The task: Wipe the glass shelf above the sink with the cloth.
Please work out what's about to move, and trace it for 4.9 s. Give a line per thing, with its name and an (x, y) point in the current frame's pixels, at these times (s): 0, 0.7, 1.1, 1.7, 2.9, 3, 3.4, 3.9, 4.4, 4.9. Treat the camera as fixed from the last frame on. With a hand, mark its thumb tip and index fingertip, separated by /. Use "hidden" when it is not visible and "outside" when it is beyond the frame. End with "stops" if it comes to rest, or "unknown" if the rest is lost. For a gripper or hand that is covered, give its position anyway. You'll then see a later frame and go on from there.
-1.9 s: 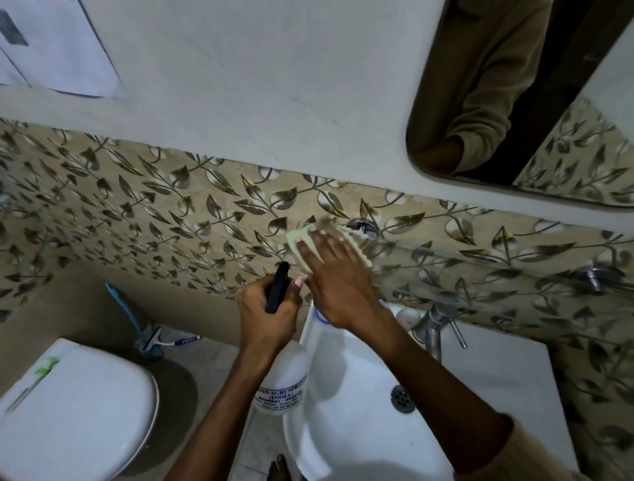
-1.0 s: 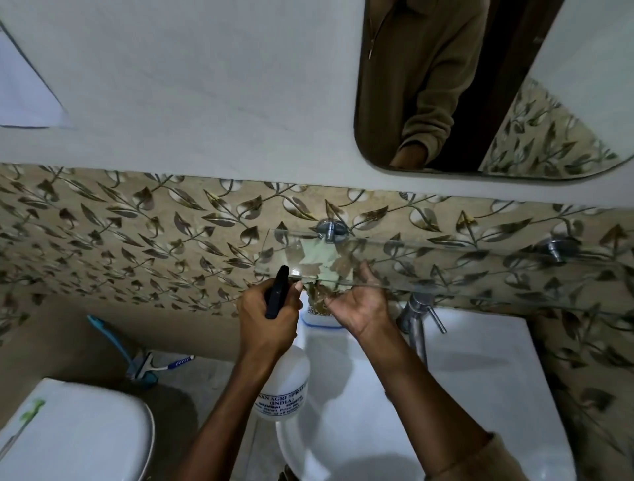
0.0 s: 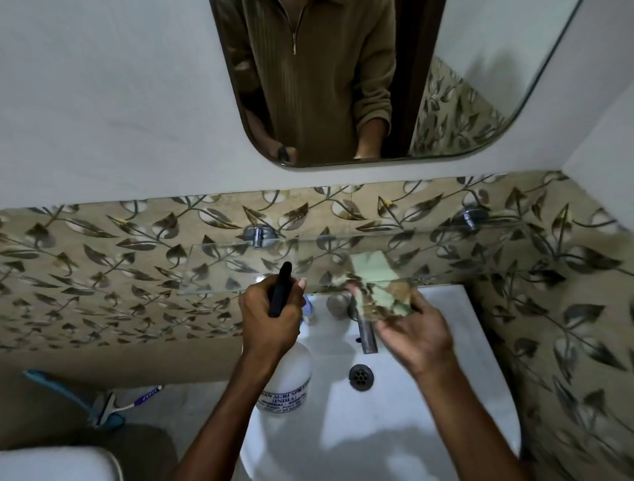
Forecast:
green and brown cloth: (376, 284) (465, 278) (453, 274) (504, 249) (438, 343) (441, 347) (445, 342) (449, 327) (440, 311) (428, 314)
white spray bottle with black nozzle: (284, 364) (346, 359) (371, 368) (381, 385) (400, 402) (402, 397) (412, 379) (413, 372) (421, 340) (414, 305)
left hand: (297, 279)/(296, 305) (378, 276)/(361, 296) (406, 283)/(395, 306) (423, 303)/(409, 323) (423, 348)/(422, 348) (424, 343)/(424, 343) (438, 325)/(433, 324) (433, 320)/(433, 319) (440, 295)/(438, 293) (436, 277)/(429, 268)
right hand: (407, 282)/(375, 275) (502, 284)/(474, 268) (488, 284)/(468, 265) (536, 253)/(513, 236) (441, 334)/(430, 327) (441, 328)/(430, 332) (459, 319)/(450, 324) (457, 306)/(451, 305) (456, 299)/(455, 278) (432, 335)/(431, 302)

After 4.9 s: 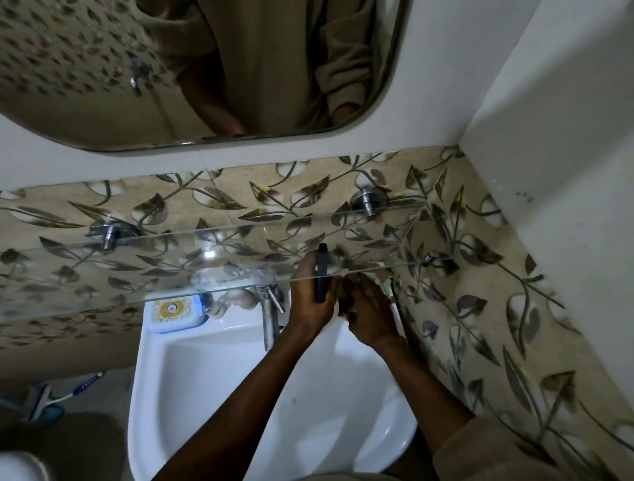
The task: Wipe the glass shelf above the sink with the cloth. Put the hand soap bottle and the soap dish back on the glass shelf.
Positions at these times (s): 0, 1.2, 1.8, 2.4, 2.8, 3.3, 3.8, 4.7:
green and brown cloth: (349, 295) (357, 287) (359, 283) (364, 284) (359, 291) stops
white spray bottle with black nozzle: (323, 293) (318, 288) (316, 285) (316, 285) (311, 288) stops
clear hand soap bottle with blue pump: (215, 306) (215, 306) (215, 306) (215, 306) (215, 306) (215, 306) (215, 306) (208, 328)
left hand: (336, 267)/(331, 257) (340, 280)/(314, 233) (312, 292)/(305, 248) (299, 302)/(295, 254) (279, 340)/(281, 321) (214, 355)/(216, 343) (147, 363)/(146, 328) (165, 359)/(151, 316)
right hand: (348, 319)/(349, 284) (349, 322)/(349, 297) (355, 326)/(350, 296) (351, 336)/(344, 303) (326, 342)/(312, 334) (249, 340)/(231, 327) (201, 336)/(210, 294) (192, 332)/(188, 330)

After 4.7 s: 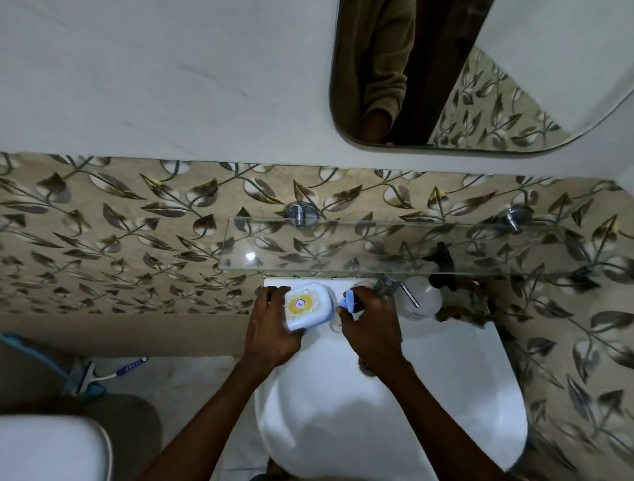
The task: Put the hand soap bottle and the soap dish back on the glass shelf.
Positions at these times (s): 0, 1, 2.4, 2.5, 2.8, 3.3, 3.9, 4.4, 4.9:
white and blue soap dish: (307, 306) (346, 236) stops
clear hand soap bottle with blue pump: (343, 312) (426, 236) (420, 231) stops
small pale pink bottle: (363, 292) (363, 292) (363, 292) (363, 292) (358, 293) (351, 295) (363, 299) (420, 316) (504, 230)
left hand: (304, 334)/(290, 294) (350, 265)/(326, 212) (324, 315)/(333, 304) (327, 322)/(336, 310) (335, 317)/(330, 290) (352, 310)/(347, 284) (351, 322)/(361, 306) (413, 332)/(411, 323) (453, 268)/(454, 260)
right hand: (343, 310)/(346, 308) (432, 224)/(441, 207) (400, 295)/(403, 297) (375, 310)/(373, 307) (351, 319)/(350, 282) (357, 301)/(356, 290) (366, 313)/(375, 293) (422, 323)/(430, 299) (503, 234)/(518, 210)

